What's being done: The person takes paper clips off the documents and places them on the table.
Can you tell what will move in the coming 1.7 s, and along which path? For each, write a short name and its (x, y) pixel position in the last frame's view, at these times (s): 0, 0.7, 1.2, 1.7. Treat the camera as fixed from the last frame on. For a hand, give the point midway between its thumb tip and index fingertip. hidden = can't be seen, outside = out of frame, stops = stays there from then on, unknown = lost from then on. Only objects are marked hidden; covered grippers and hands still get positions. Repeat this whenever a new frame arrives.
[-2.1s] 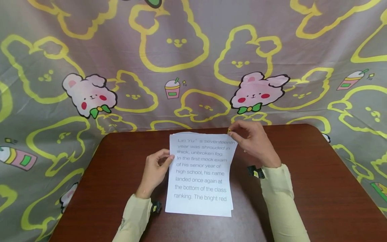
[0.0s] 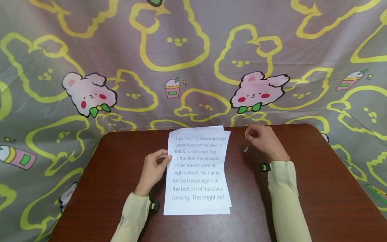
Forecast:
yellow paper clip: (246, 136) (248, 144) (250, 147) (250, 149)
right hand: (248, 137) (248, 144) (251, 148) (251, 149)

